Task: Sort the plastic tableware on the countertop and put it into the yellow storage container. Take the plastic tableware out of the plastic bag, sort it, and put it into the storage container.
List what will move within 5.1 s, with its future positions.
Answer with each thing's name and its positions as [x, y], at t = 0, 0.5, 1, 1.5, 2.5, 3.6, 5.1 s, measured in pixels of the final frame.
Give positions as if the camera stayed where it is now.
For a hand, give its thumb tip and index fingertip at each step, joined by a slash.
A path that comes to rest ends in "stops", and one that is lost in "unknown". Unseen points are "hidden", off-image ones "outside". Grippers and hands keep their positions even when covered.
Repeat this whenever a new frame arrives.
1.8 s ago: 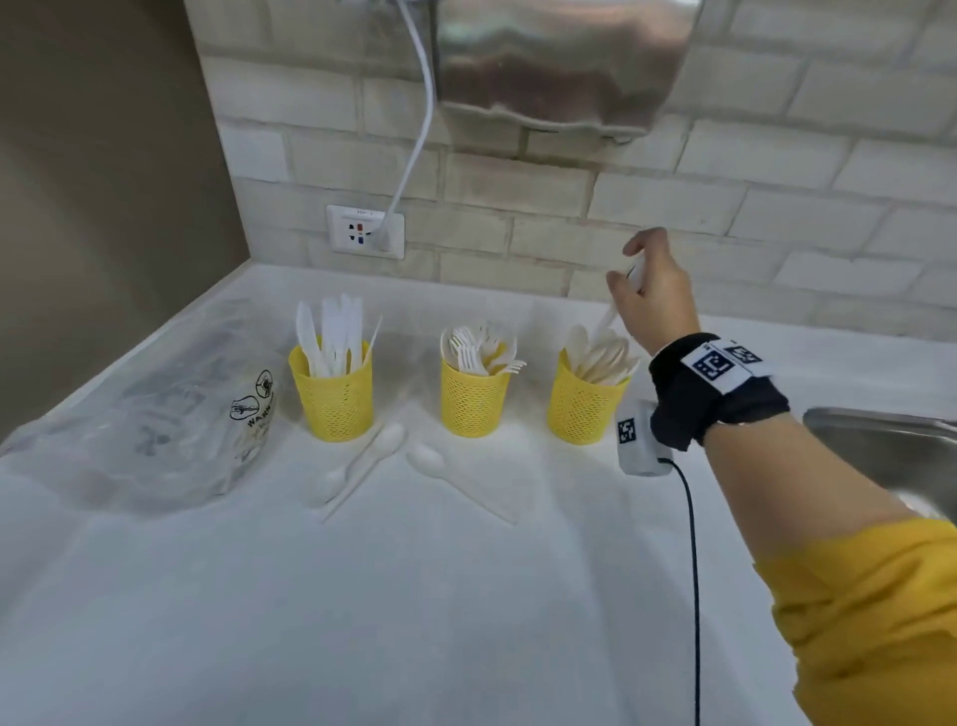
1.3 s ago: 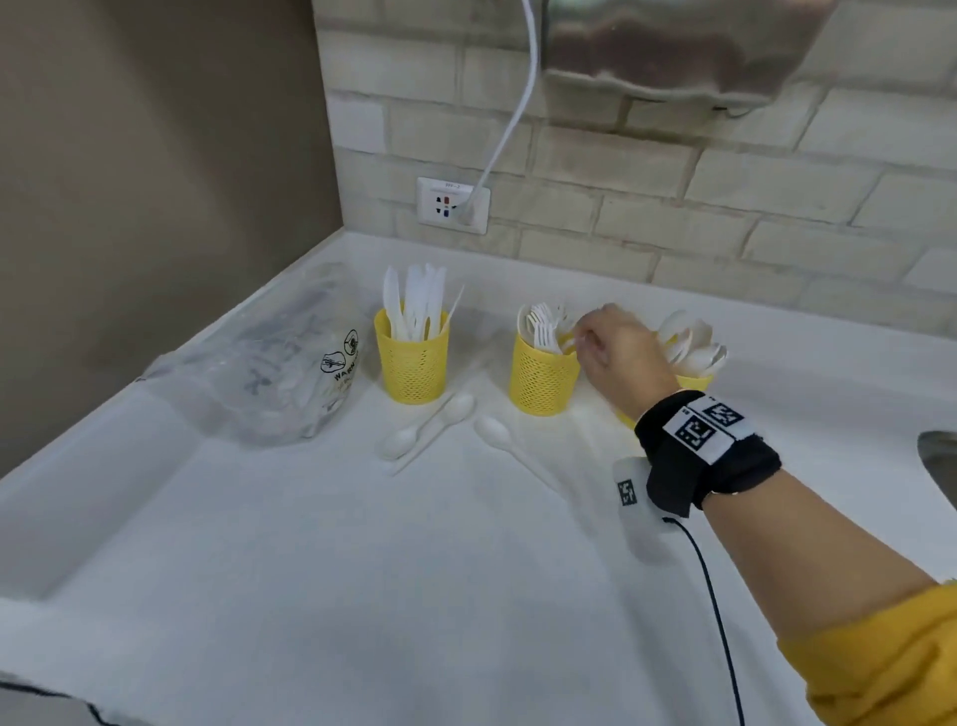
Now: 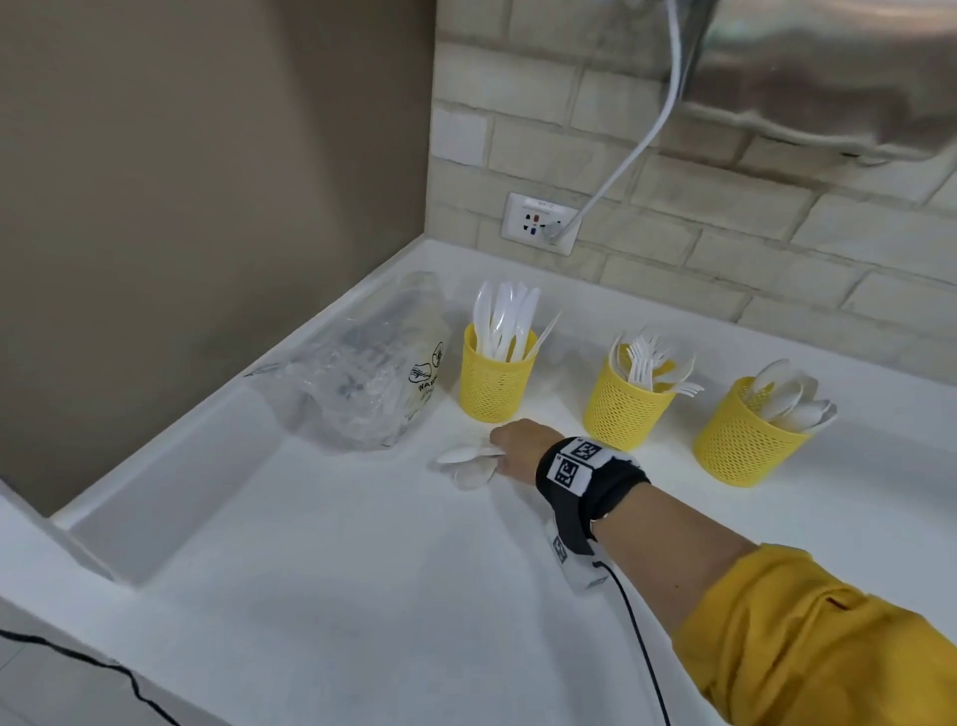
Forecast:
clear plastic zip bag: [371, 367] [371, 367] [371, 367] [371, 367] hidden [639, 488] [626, 539]

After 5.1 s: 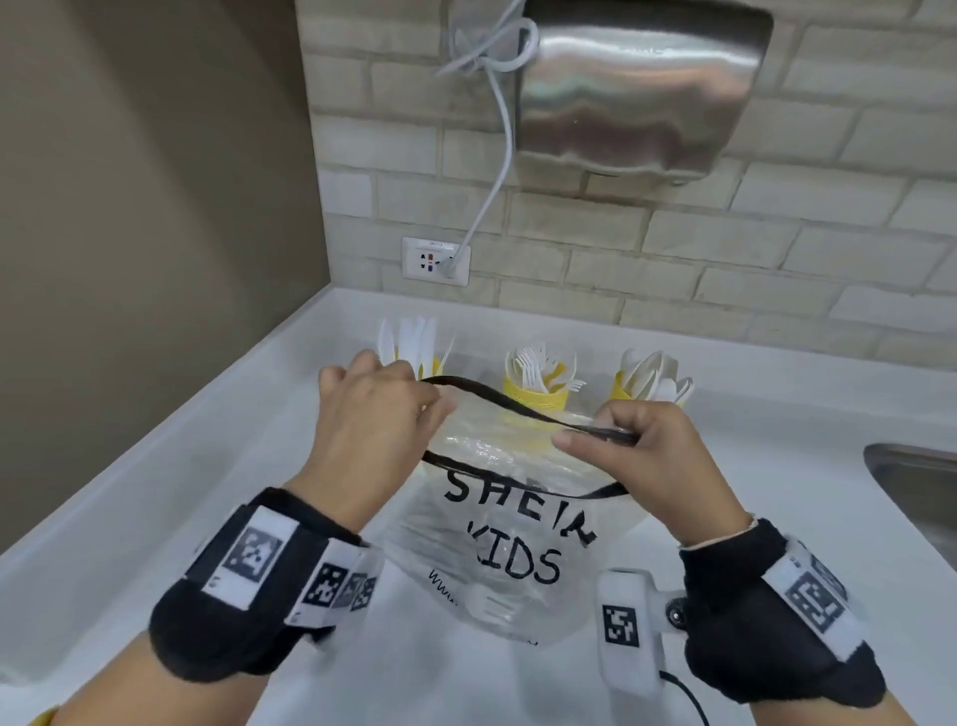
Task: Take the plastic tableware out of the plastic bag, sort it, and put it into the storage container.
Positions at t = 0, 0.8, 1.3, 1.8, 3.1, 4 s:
clear plastic zip bag: [505, 516] [515, 494] [497, 509] [459, 494] [442, 523] [412, 536]
bunch of mixed white cutlery: hidden hidden hidden hidden [465, 502] [440, 492]
left hand: [457, 392]/[442, 405] [459, 495]/[471, 461] [436, 460]/[463, 445] [378, 450]/[399, 457] [440, 541]/[426, 476] [427, 536]/[410, 498]
right hand: [553, 434]/[618, 458] [600, 469]/[609, 469] [587, 514]/[578, 513] [522, 444]/[521, 463] [467, 530]/[481, 441] [482, 521]/[460, 459]

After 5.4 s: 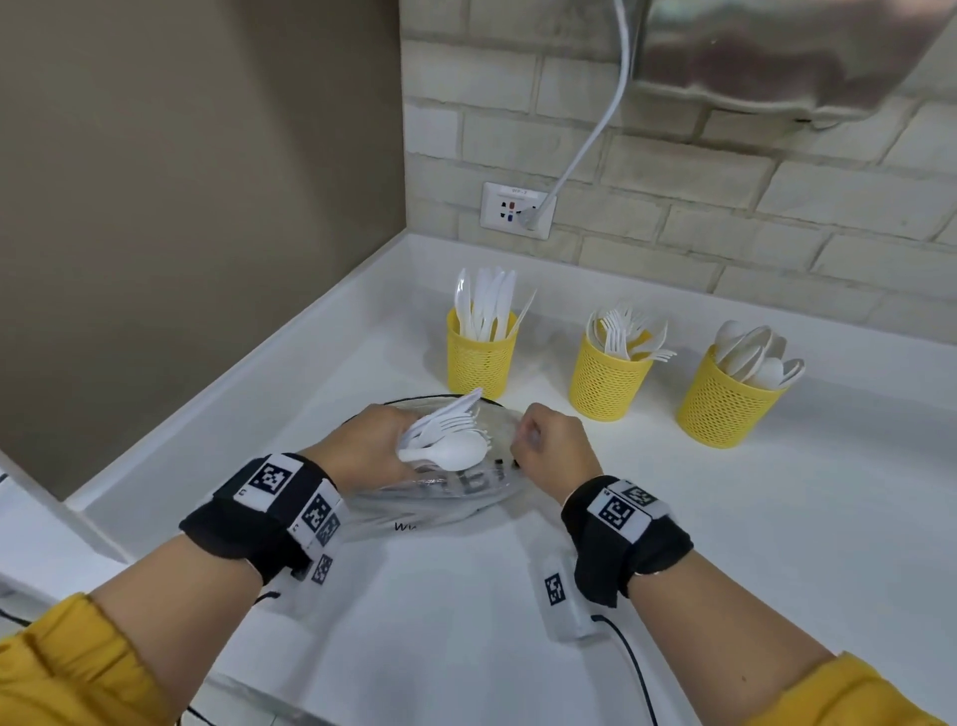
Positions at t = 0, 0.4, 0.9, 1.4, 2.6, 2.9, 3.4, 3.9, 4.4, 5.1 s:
clear plastic zip bag: [441, 486] [432, 483] [416, 445] [347, 426] stops
bunch of mixed white cutlery: [446, 437] [435, 412] [412, 268] [509, 330] [529, 365] [530, 377] [515, 382] [414, 358] [379, 339] [399, 349]
pair of white plastic knives: hidden hidden hidden hidden [632, 333] [619, 347] [605, 333] [628, 201] [505, 247] hidden
left hand: [434, 473]/[435, 442] [426, 452]/[431, 439] [449, 288]/[448, 296] [572, 339]/[567, 331] [569, 387]/[589, 383] [549, 411]/[594, 415] [540, 420]/[598, 411] [450, 373]/[473, 357] [418, 341]/[431, 326] [432, 332]/[450, 318]
right hand: [523, 435]/[519, 442] [509, 446]/[487, 398] [433, 448]/[448, 390] [511, 389]/[527, 331] [587, 320]/[586, 311] [587, 309]/[602, 343] [573, 301]/[552, 317] [648, 157]/[635, 180] [472, 250]/[493, 244] [414, 277]/[417, 300]

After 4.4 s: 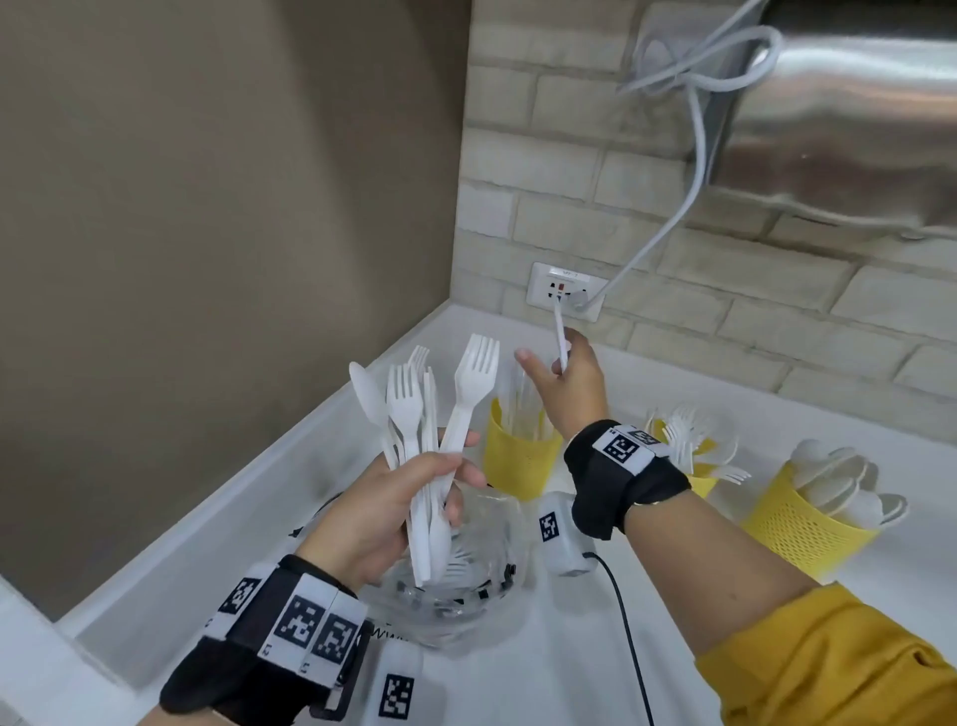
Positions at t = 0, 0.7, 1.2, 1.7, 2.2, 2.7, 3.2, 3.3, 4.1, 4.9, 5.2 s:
bunch of mixed white cutlery: [423, 449] [444, 461] [500, 490] [541, 497] [567, 515] [581, 519] [555, 501] [554, 498] [579, 485] [602, 510] [644, 514]
bunch of white plastic forks: hidden [484, 402] [536, 400] [663, 429] [675, 430] [643, 452] [829, 385] [842, 363] [682, 439] stops
left hand: [467, 456]/[481, 436] [483, 446]/[503, 428] [544, 475]/[556, 475] [586, 482]/[596, 493] [605, 518]/[647, 504] [608, 525]/[644, 514] [582, 487]/[610, 475] [583, 483]/[610, 470] [598, 458]/[620, 446] [641, 537]/[665, 526] [678, 546]/[688, 543]
right hand: [526, 344]/[545, 335] [468, 384]/[467, 404] [489, 451]/[523, 454] [632, 418]/[630, 432] [660, 404]/[649, 434] [594, 489]/[622, 508] [804, 369]/[805, 364] [806, 357]/[809, 352] [689, 392]/[698, 387] [707, 461]/[673, 450] [651, 479]/[675, 434]

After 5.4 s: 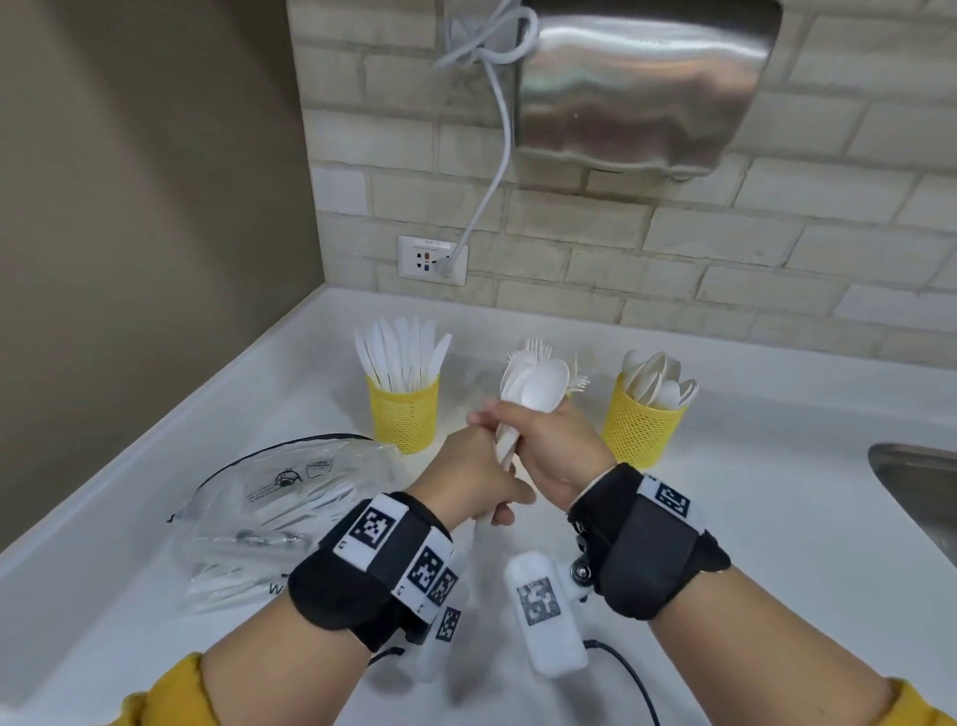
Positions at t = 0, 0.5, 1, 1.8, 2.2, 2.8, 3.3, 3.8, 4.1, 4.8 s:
clear plastic zip bag: [277, 512] [277, 512] [277, 512] [277, 512] [277, 512] [331, 543] [351, 546] [355, 548] [363, 561] [350, 549]
bunch of mixed white cutlery: [523, 401] hidden hidden [642, 373] stops
bunch of mixed white cutlery: hidden hidden hidden hidden hidden [339, 509] [367, 514] [369, 512] [380, 531] [335, 454]

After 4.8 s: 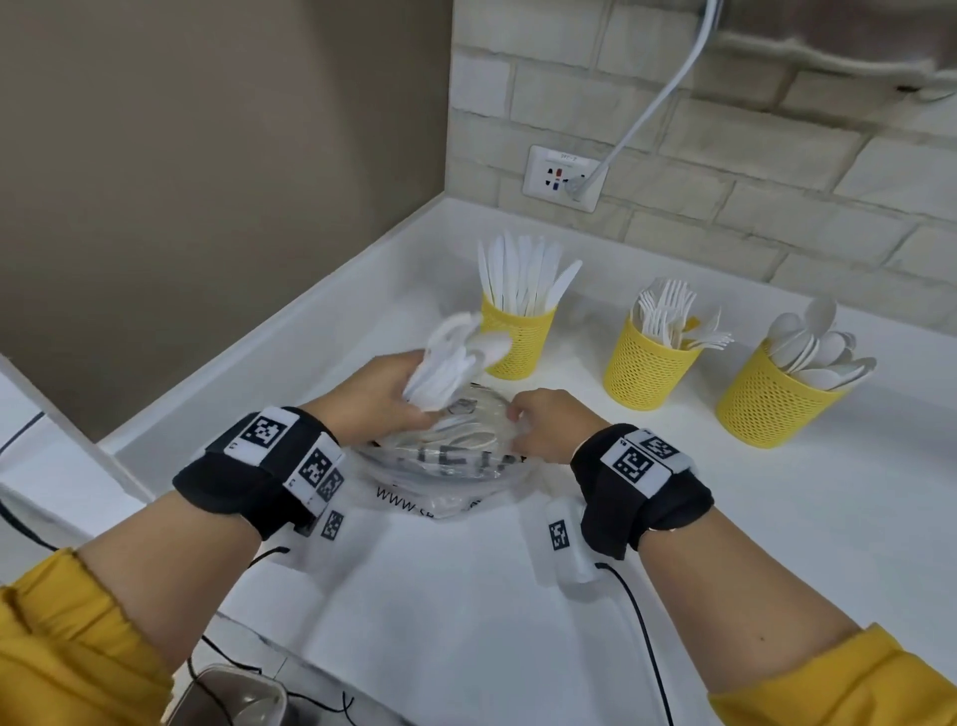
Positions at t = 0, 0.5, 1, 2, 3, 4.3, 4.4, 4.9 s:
clear plastic zip bag: [446, 457] [389, 394] stops
bunch of mixed white cutlery: [452, 362] [458, 295] [534, 343] [541, 363] [535, 352] [529, 341] [526, 331] [519, 298]
bunch of white plastic knives: hidden hidden hidden hidden [600, 304] [610, 332] [636, 303] [571, 247]
left hand: [446, 413]/[453, 379] [496, 281]/[497, 284] [580, 322]/[581, 327] [574, 391]/[601, 348] [576, 348]/[590, 321] [552, 350]/[552, 323] [544, 340]/[538, 305] [554, 341]/[528, 295]
right hand: [515, 437]/[510, 413] [456, 367]/[475, 303] [510, 396]/[518, 416] [559, 311]/[568, 350] [565, 314]/[566, 325] [591, 309]/[582, 334] [594, 288]/[604, 289] [519, 286]/[552, 277]

